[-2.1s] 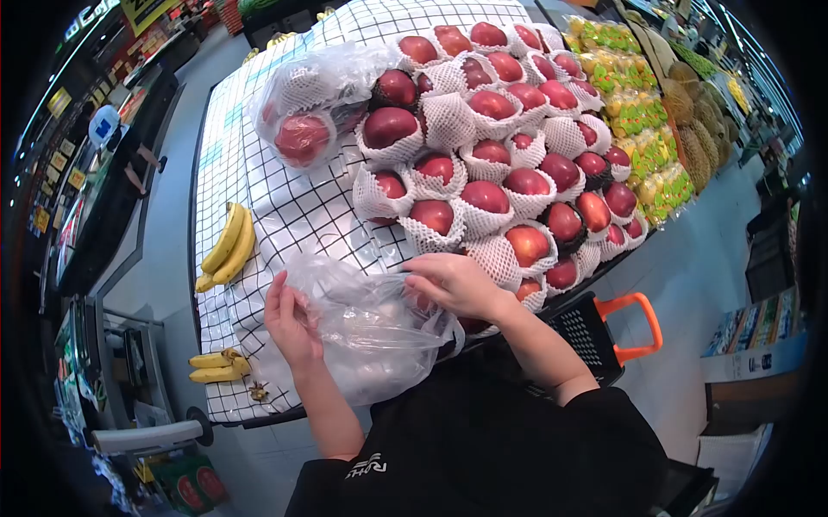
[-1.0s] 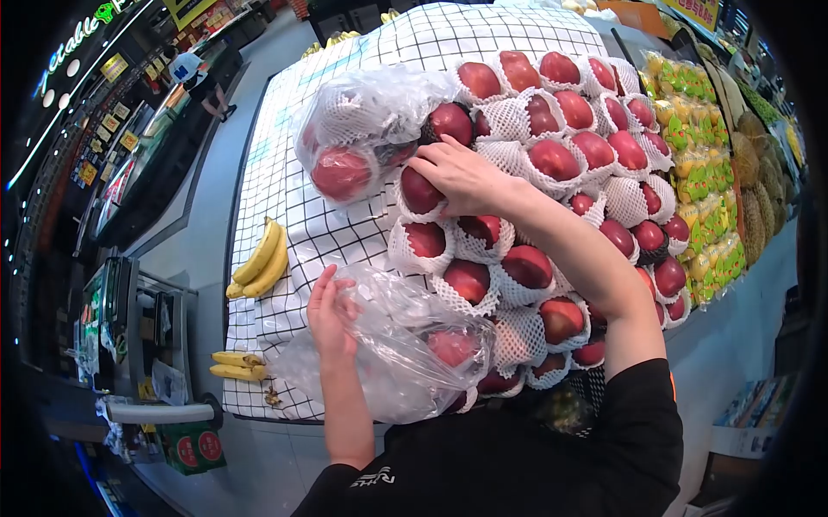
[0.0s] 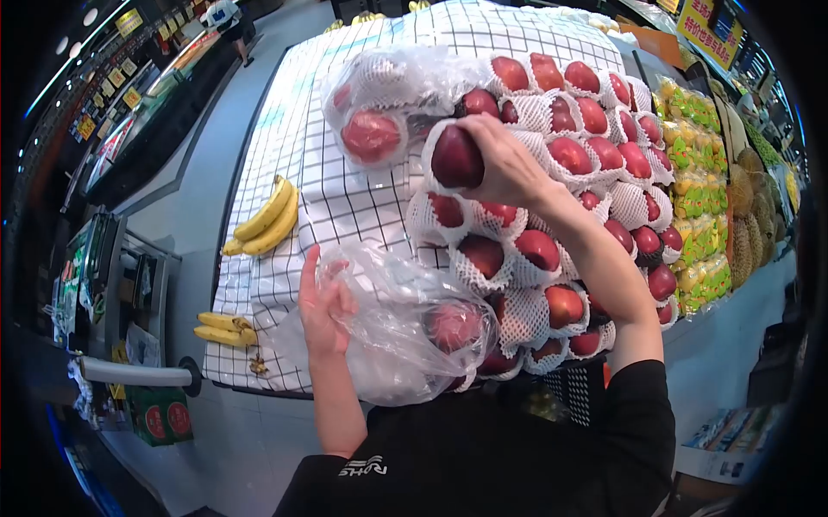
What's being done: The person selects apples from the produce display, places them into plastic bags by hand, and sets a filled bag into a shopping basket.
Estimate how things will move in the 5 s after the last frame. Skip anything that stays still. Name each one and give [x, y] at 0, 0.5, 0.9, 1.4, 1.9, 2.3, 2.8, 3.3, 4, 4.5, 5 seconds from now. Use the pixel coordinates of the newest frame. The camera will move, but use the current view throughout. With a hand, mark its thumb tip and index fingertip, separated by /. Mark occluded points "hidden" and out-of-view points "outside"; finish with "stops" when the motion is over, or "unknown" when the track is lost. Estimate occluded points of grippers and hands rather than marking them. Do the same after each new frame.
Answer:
clear plastic bag: [392, 326] [364, 311] [341, 342] [343, 339] [321, 355] [343, 358] [336, 339] [364, 330] [372, 323] [370, 323] [365, 336]
red apple in white foam net: [455, 156] [380, 359] [378, 355] [374, 359] [375, 350] [375, 346] [377, 354] [395, 352] stops
red apple in black foam net: [477, 106] [477, 106] [477, 106] [477, 106] [477, 106] [477, 106] [477, 106] [470, 117] [463, 128] [482, 99] [475, 264]
left hand: [330, 277]/[316, 248] [314, 313]/[308, 274] [306, 331]/[313, 304] [312, 339]/[318, 311] [312, 375]/[327, 334] [255, 352]/[250, 318] [254, 309]/[252, 280] [271, 298]/[273, 271] [289, 298]/[292, 271] [291, 297]/[296, 272] [300, 317]/[300, 281]
right hand: [462, 184]/[457, 124] [386, 362]/[364, 331] [405, 326]/[362, 328] [385, 347]/[363, 333] [351, 379]/[346, 360] [387, 362]/[380, 345] [379, 365]/[371, 340] [477, 132]/[482, 101] [479, 141]/[463, 96] [484, 115]/[489, 56] [517, 241]/[444, 223]

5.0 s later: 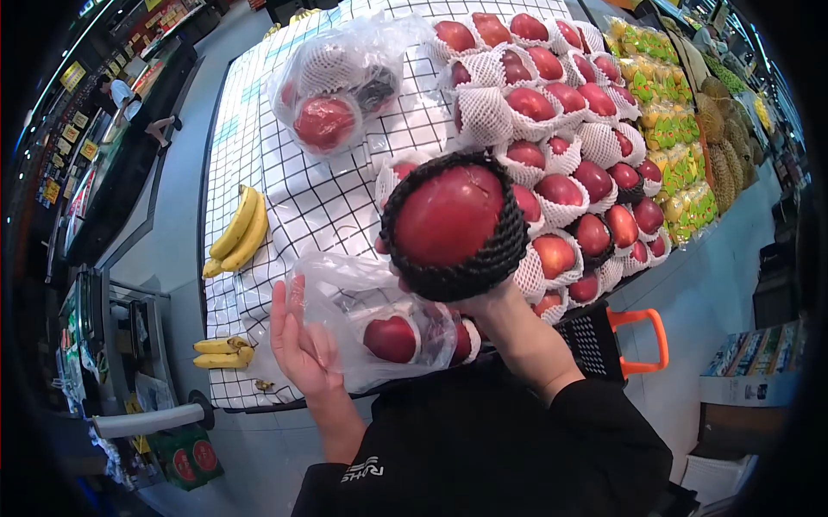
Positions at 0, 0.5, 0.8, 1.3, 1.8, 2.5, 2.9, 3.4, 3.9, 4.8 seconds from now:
clear plastic bag: [356, 323] [339, 327] [332, 308] [346, 338] [334, 353] [329, 343] [370, 321] [368, 328] [365, 331] [307, 348]
red apple in black foam net: [453, 226] [439, 290] [396, 330] [354, 345] [327, 354] [343, 350] [355, 348] stops
red apple in white foam net: [399, 177] [399, 177] [399, 177] [399, 177] [399, 177] [399, 177] [399, 177] [398, 192] [367, 192] [365, 330]
left hand: [286, 318]/[278, 281] [298, 332]/[289, 291] [300, 334]/[288, 292] [294, 366]/[277, 317] [268, 381]/[241, 346] [269, 336]/[256, 318] [322, 304]/[319, 283] [315, 311]/[311, 294] [312, 316]/[309, 295] [341, 363]/[322, 304]
right hand: [491, 189]/[411, 187] [477, 255]/[410, 246] [405, 313]/[363, 306] [333, 365]/[313, 320] [338, 359]/[318, 340] [359, 365]/[331, 331] [427, 208]/[432, 163] [410, 215]/[389, 165] [376, 217]/[365, 166] [420, 279]/[357, 296]

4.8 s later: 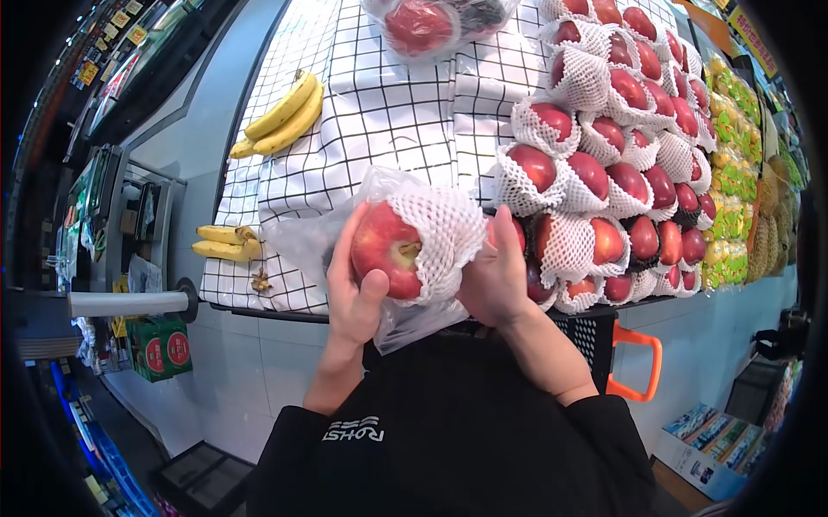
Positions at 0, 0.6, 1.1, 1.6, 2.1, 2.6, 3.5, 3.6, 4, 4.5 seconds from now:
clear plastic bag: [330, 246] [330, 246] [318, 251] [308, 256] [303, 295] [348, 268] [382, 273] stops
red apple in white foam net: [414, 244] [432, 249] [417, 264] [280, 255] [289, 256] [296, 257] stops
red apple in black foam net: [507, 235] [507, 235] [507, 235] [507, 235] [507, 235] [507, 235] [507, 235] [507, 235] [507, 235] [485, 243]
left hand: [381, 274]/[367, 203] [432, 286]/[393, 215] [330, 245]/[320, 205] [296, 285]/[295, 247] [332, 393]/[343, 396] [255, 244]/[243, 214] [324, 251]/[304, 220] [324, 253]/[304, 223] [330, 259]/[315, 228] [342, 274]/[335, 243]
right hand: [500, 204]/[415, 204] [436, 306]/[452, 207] [402, 284]/[403, 219] [280, 281]/[282, 247] [272, 273]/[275, 260] [333, 288]/[334, 256] [496, 309]/[501, 286] [492, 324]/[490, 285] [491, 286]/[510, 235] [508, 253]/[494, 214]

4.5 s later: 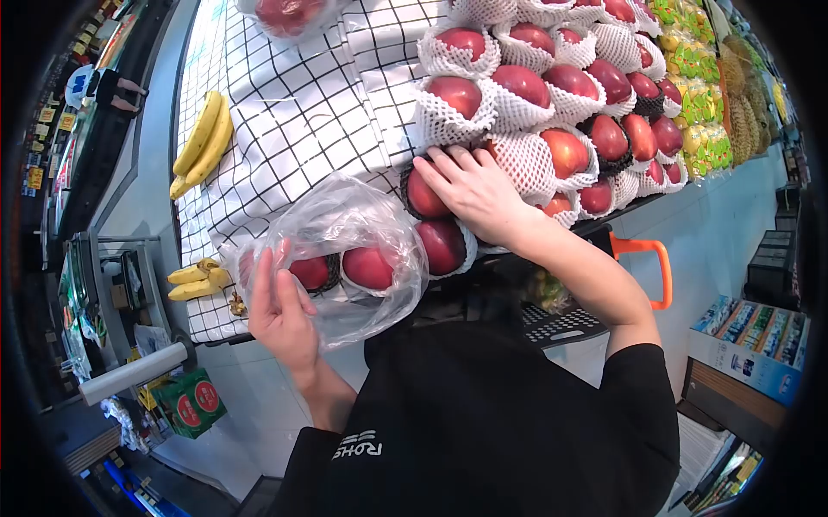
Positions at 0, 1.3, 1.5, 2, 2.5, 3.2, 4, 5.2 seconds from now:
clear plastic bag: [334, 261] [292, 285] [298, 300] [272, 293] [277, 272] [271, 278] [285, 268] [274, 265]
red apple in black foam net: [428, 191] [317, 294] [287, 308] [244, 280] [245, 249] [252, 241] [260, 232] [260, 232]
left hand: [281, 274]/[264, 246] [206, 328]/[185, 291] [215, 352]/[192, 320] [251, 394]/[254, 395] [245, 375]/[247, 373] [192, 367]/[150, 355] [167, 345]/[135, 326] [465, 260]/[473, 208]
right hand: [457, 195]/[426, 159] [303, 297]/[292, 272] [278, 332]/[259, 283] [256, 303]/[221, 268] [246, 288]/[226, 249] [256, 265]/[227, 237] [516, 196]/[525, 174] [516, 212]/[515, 195]

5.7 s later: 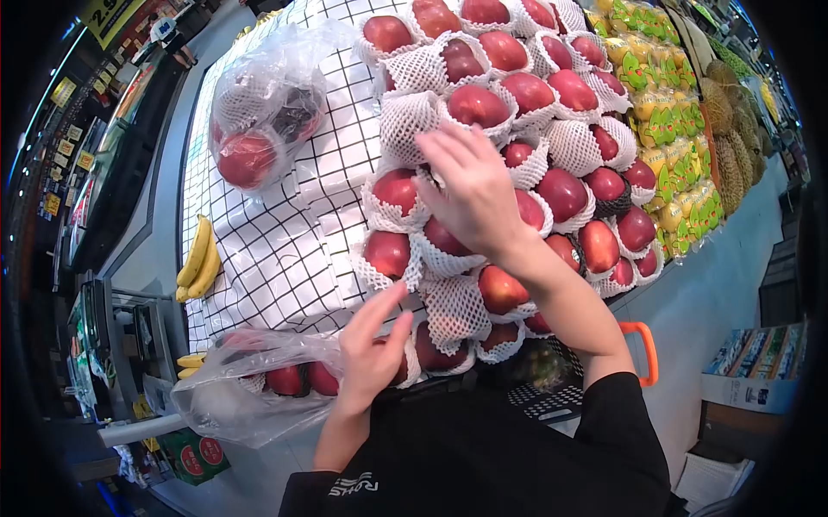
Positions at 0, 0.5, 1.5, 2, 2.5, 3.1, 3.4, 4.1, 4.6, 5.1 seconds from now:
clear plastic bag: [256, 388] [256, 388] [256, 388] [256, 388] [251, 396] [253, 365] [265, 355] [261, 361] [259, 351] [257, 339]
red apple in white foam net: [409, 125] [398, 126] [350, 167] [323, 404] [285, 380] [273, 347] [275, 347] [280, 358] stops
left hand: [403, 315]/[398, 285] [385, 110]/[367, 112] [304, 206]/[284, 140] [319, 436]/[290, 413] [332, 459]/[323, 457] [326, 426]/[314, 428] [322, 427]/[310, 424] [316, 445]/[300, 440] [305, 450]/[287, 442] [265, 427]/[265, 422]
right hand: [424, 182]/[424, 139] [407, 165]/[404, 113] [366, 215]/[354, 99] [319, 439]/[294, 362] [283, 402]/[263, 347] [289, 370]/[254, 328] [291, 365]/[268, 321] [293, 297]/[309, 329] [288, 263]/[294, 295] [361, 376]/[359, 332]

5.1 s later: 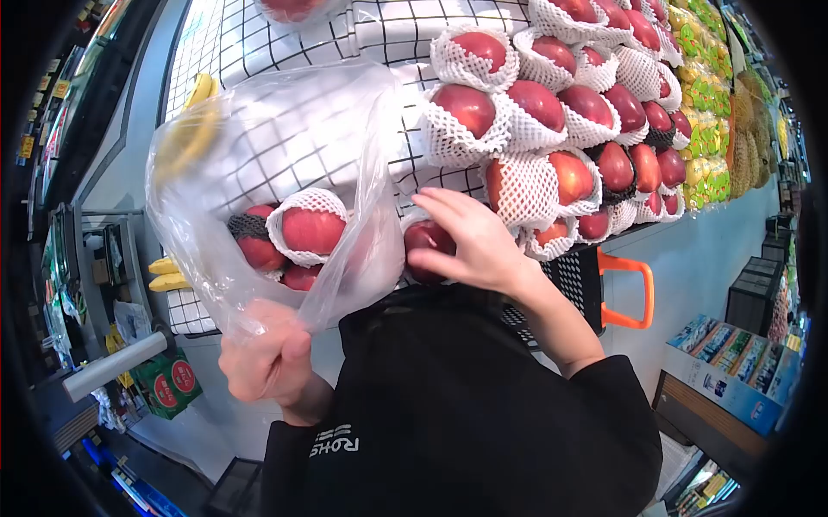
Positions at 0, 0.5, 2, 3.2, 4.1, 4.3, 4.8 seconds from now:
clear plastic bag: [278, 200] [270, 206] [305, 204] [305, 204] [276, 233] [274, 227] [297, 225]
dark red apple in white foam net: [428, 248] [420, 250] [436, 266] [461, 252] hidden hidden hidden
left hand: [308, 334]/[297, 327] [241, 344]/[244, 318] [434, 341]/[363, 247] [373, 358]/[343, 330] [261, 297]/[265, 310] [246, 312]/[255, 311] [225, 295]/[246, 303]
right hand: [419, 256]/[424, 197] [437, 273]/[408, 219] [452, 298]/[446, 200] [500, 296]/[456, 173] [309, 291]/[269, 292] [307, 298]/[277, 301] [329, 312]/[275, 276]

